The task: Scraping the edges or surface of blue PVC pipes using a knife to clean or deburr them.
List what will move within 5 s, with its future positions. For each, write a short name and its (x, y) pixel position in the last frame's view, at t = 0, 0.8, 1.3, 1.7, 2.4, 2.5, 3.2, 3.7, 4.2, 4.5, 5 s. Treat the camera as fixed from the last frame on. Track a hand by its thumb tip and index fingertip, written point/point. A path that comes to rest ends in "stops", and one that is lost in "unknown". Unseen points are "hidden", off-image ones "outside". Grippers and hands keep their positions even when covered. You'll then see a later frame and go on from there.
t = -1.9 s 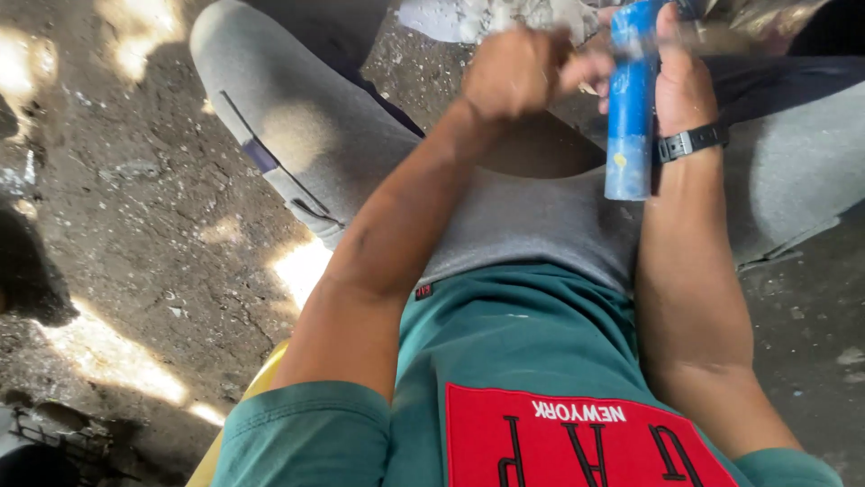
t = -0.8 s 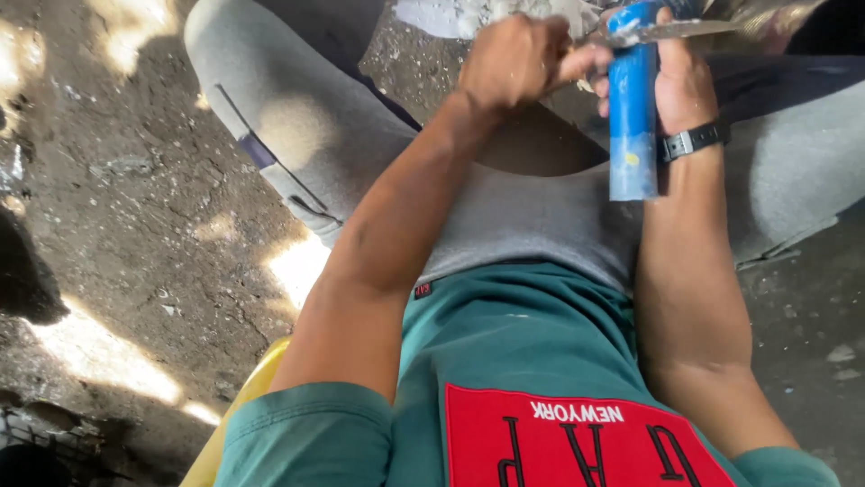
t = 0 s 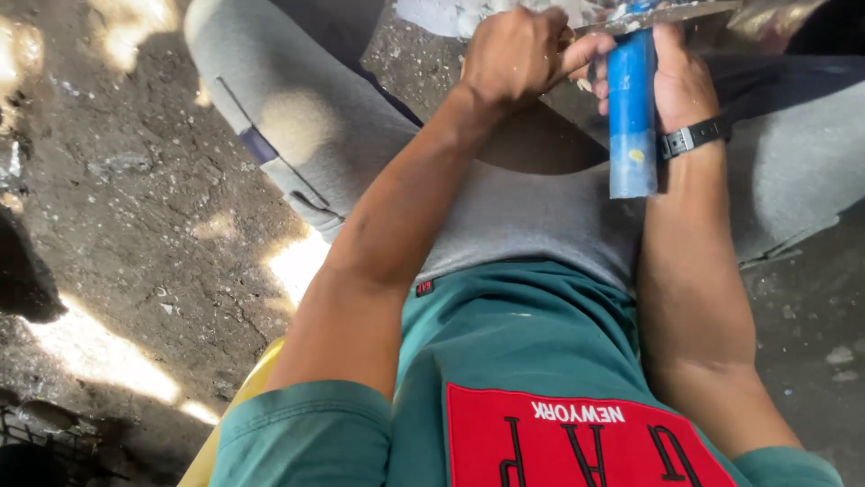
knife with metal blade: (624, 20) outside (639, 96) (629, 97) (636, 93) (637, 81) (642, 103) (582, 17) (638, 54) (601, 7) (644, 106)
left hand: (609, 56)/(549, 55) (594, 23)/(538, 34) (620, 100)/(570, 76) (621, 118)/(572, 99) (620, 97)/(573, 75) (602, 90)/(567, 79) (626, 102)/(579, 84) (545, 15)/(532, 41) (613, 79)/(559, 63) (591, 33)/(533, 53) (629, 106)/(601, 68)
right hand: (664, 3)/(602, 37) outside/(610, 56) (670, 5)/(620, 11) outside/(619, 21) outside/(611, 16) outside/(611, 29) outside/(641, 39) outside/(609, 39) (668, 1)/(620, 34) (671, 1)/(611, 47) outside/(625, 10)

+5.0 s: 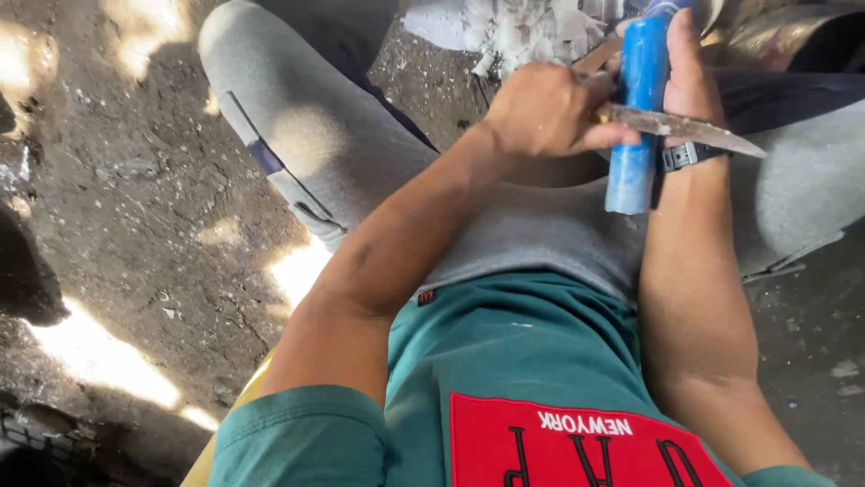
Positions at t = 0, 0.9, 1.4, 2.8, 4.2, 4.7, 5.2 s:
knife with metal blade: (646, 120) (649, 108) (651, 100) (646, 98) (637, 76) (639, 62) outside
short blue PVC pipe: (638, 115) (637, 122) (641, 116) (637, 118) (638, 119) (648, 123) (685, 37)
left hand: (631, 121)/(603, 82) (600, 43)/(545, 58) (632, 113)/(608, 61) (624, 118)/(581, 79) (618, 108)/(584, 64) (611, 76)/(581, 80) (596, 16)/(590, 61)
right hand: (695, 14)/(628, 26) (680, 16)/(614, 55) (702, 16)/(627, 30) (689, 10)/(622, 34) (690, 15)/(621, 41) (697, 22)/(627, 49) (826, 19)/outside

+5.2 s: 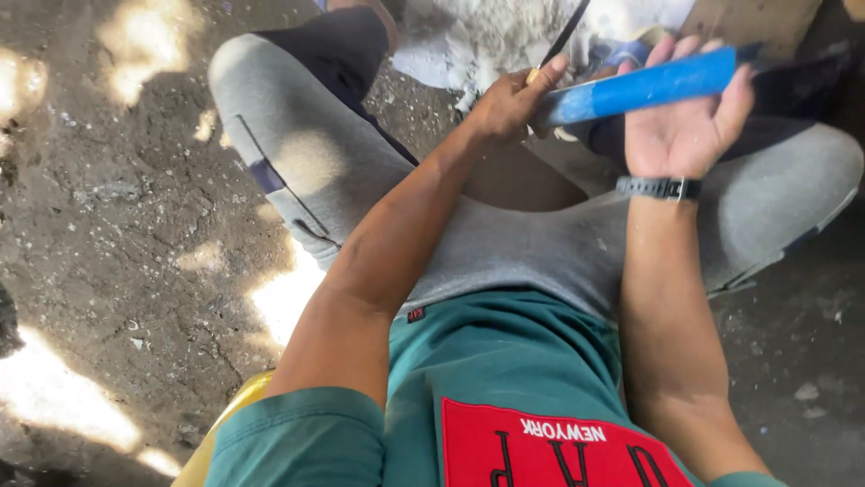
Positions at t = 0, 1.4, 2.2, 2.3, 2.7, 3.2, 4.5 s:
knife with metal blade: (557, 47) (598, 136) (586, 76) (585, 80) (607, 130) (578, 81) (599, 119)
short blue PVC pipe: (638, 88) (584, 154) (594, 145) (600, 157) (598, 147) (592, 155) (588, 152)
left hand: (564, 68)/(561, 105) (577, 135)/(544, 131) (572, 106)/(532, 100) (570, 106)/(527, 102) (584, 134)/(547, 119) (572, 108)/(529, 100) (523, 117)/(518, 112)
right hand: (747, 77)/(713, 51) (619, 87)/(592, 105) (640, 76)/(579, 103) (647, 76)/(582, 88) (645, 78)/(591, 68) (639, 75)/(576, 106) (632, 76)/(584, 106)

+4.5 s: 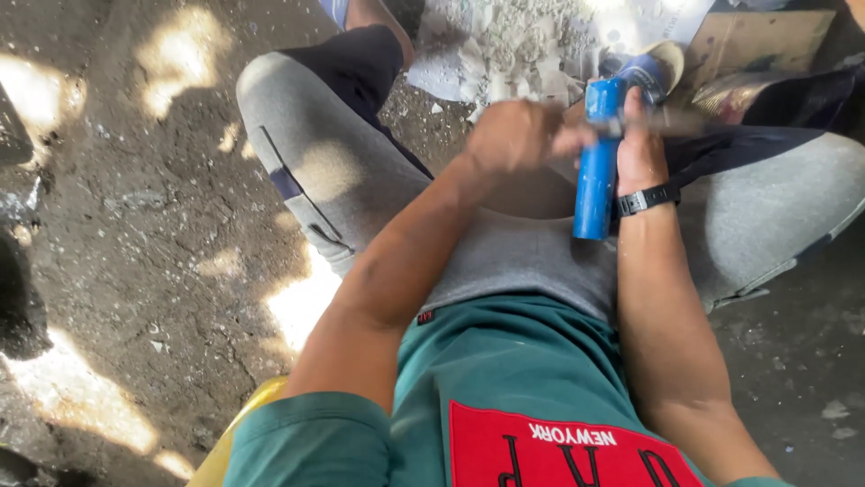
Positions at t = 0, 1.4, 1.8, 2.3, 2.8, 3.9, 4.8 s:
knife with metal blade: (608, 127) (589, 95) (612, 140) (571, 76) (611, 133) (611, 130) (585, 83)
left hand: (533, 126)/(529, 120) (585, 121)/(540, 111) (588, 138)/(557, 136) (570, 105)/(532, 101) (566, 127)/(548, 119) (589, 129)/(549, 123) (578, 112)/(534, 106)
right hand: (641, 85)/(594, 115) (647, 85)/(593, 104) (642, 86)/(586, 88) (645, 82)/(594, 89) (651, 88)/(593, 80) (647, 86)/(589, 75) (657, 83)/(595, 99)

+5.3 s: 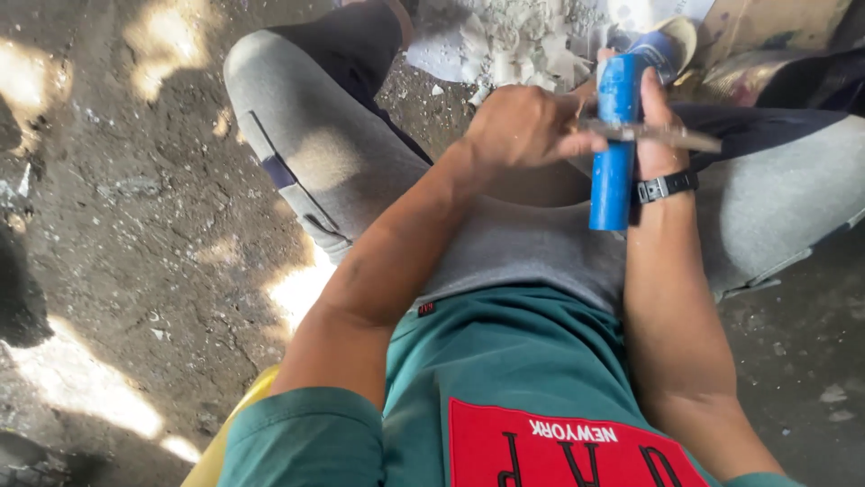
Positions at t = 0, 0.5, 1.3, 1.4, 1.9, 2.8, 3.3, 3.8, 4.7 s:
knife with metal blade: (619, 131) (594, 71) (596, 77) (566, 46) (591, 73) (607, 94) (614, 101) (613, 101) (556, 56)
short blue PVC pipe: (615, 143) (615, 142) (615, 143) (611, 136) (613, 148) (608, 138) (618, 141) (624, 147) outside
left hand: (600, 131)/(551, 123) (592, 103)/(543, 100) (587, 98)/(543, 93) (579, 78)/(534, 78) (583, 97)/(536, 92) (589, 108)/(538, 99) (591, 108)/(551, 102) (584, 106)/(542, 102) (549, 65)/(514, 102)
right hand: (656, 72)/(602, 52) (656, 64)/(598, 69) (654, 64)/(591, 103) (651, 62)/(591, 96) (654, 66)/(589, 105) (652, 62)/(598, 77) (655, 65)/(594, 97) (652, 69)/(601, 57) outside

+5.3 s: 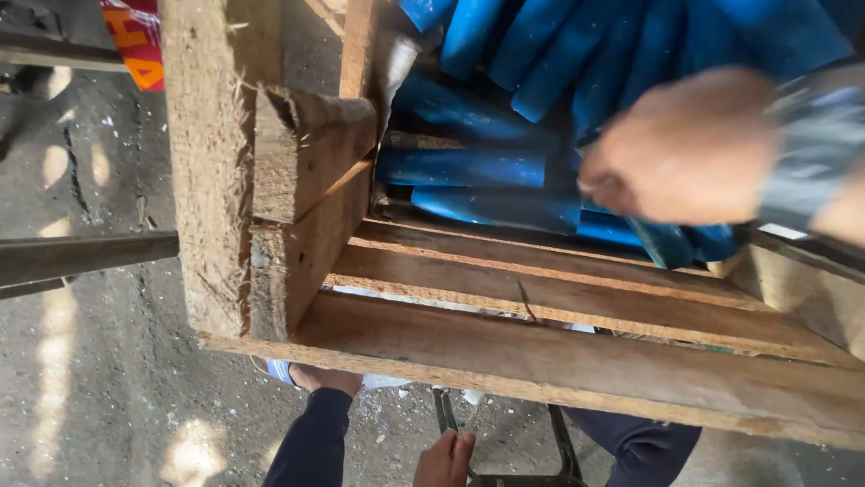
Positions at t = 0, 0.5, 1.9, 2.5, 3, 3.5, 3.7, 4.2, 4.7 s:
knife with metal blade: (473, 422) (484, 413) outside (480, 456) outside (480, 464) (507, 469) outside (471, 446)
short blue PVC pipe with greenish stain: hidden hidden outside outside (546, 480) outside outside (549, 483) outside
left hand: (470, 432)/(455, 461) (478, 429)/(463, 462) outside outside/(473, 473) outside/(500, 486) outside/(464, 467) outside/(480, 465) outside (471, 479)/(465, 456)
right hand: (605, 184)/(590, 186) (582, 225)/(565, 172) (497, 435)/(493, 446) outside (525, 440)/(522, 440) (512, 443)/(510, 461) (498, 458)/(501, 458) (504, 439)/(520, 444) (511, 444)/(520, 459)

